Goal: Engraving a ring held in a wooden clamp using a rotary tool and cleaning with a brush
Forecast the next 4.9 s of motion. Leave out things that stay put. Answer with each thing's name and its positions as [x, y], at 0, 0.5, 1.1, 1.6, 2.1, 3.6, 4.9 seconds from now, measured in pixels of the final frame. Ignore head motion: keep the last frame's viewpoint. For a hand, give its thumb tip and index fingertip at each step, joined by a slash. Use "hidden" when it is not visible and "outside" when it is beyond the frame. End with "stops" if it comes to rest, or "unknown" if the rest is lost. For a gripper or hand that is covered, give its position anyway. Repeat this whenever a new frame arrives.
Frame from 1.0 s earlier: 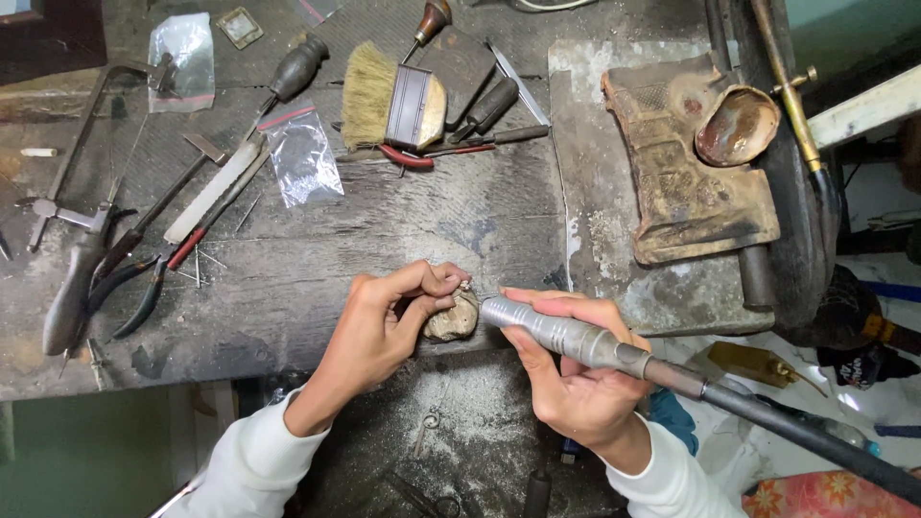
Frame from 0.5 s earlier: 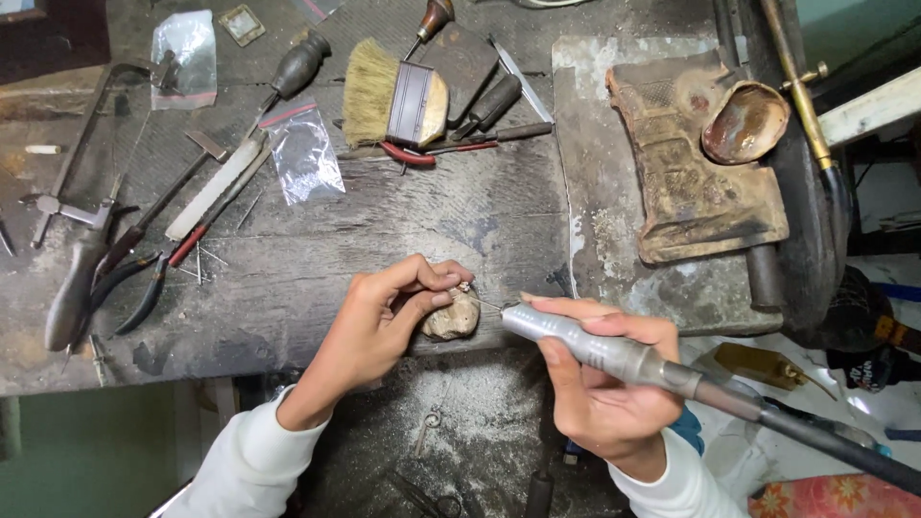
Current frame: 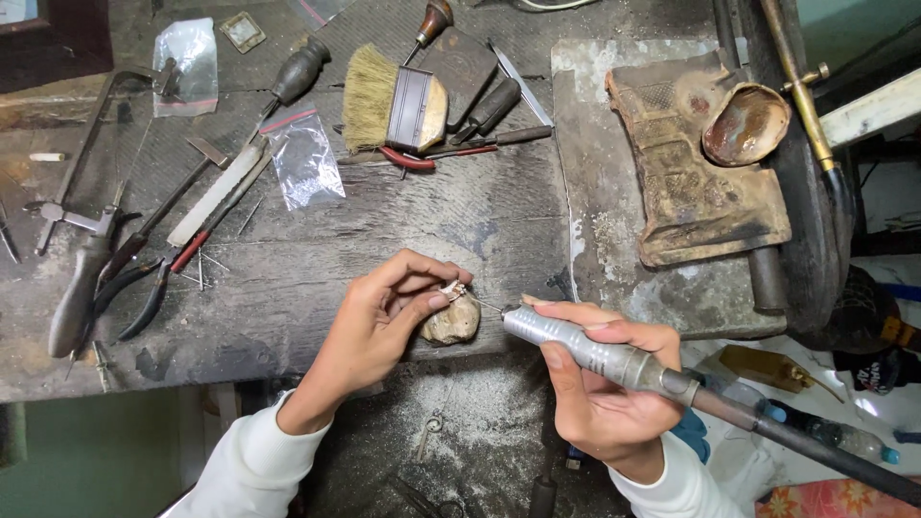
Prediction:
small silver ring: [455, 289] [448, 283] [436, 276] [434, 272] [433, 272] [389, 341] [328, 322]
silver rotary tool handpiece: [597, 354] [596, 352] [598, 349] [599, 349] [603, 350] [604, 347] [588, 333]
left hand: [446, 299]/[450, 283] [444, 298]/[445, 269] [433, 285]/[440, 256] [424, 276]/[437, 257] [428, 285]/[429, 257] [343, 396]/[435, 316] [275, 360]/[388, 309]
right hand: [548, 345]/[597, 337] [551, 343]/[601, 337] [560, 341]/[611, 334] [566, 344]/[616, 339] [571, 345]/[623, 338] [566, 343]/[616, 333] [555, 329]/[603, 320]

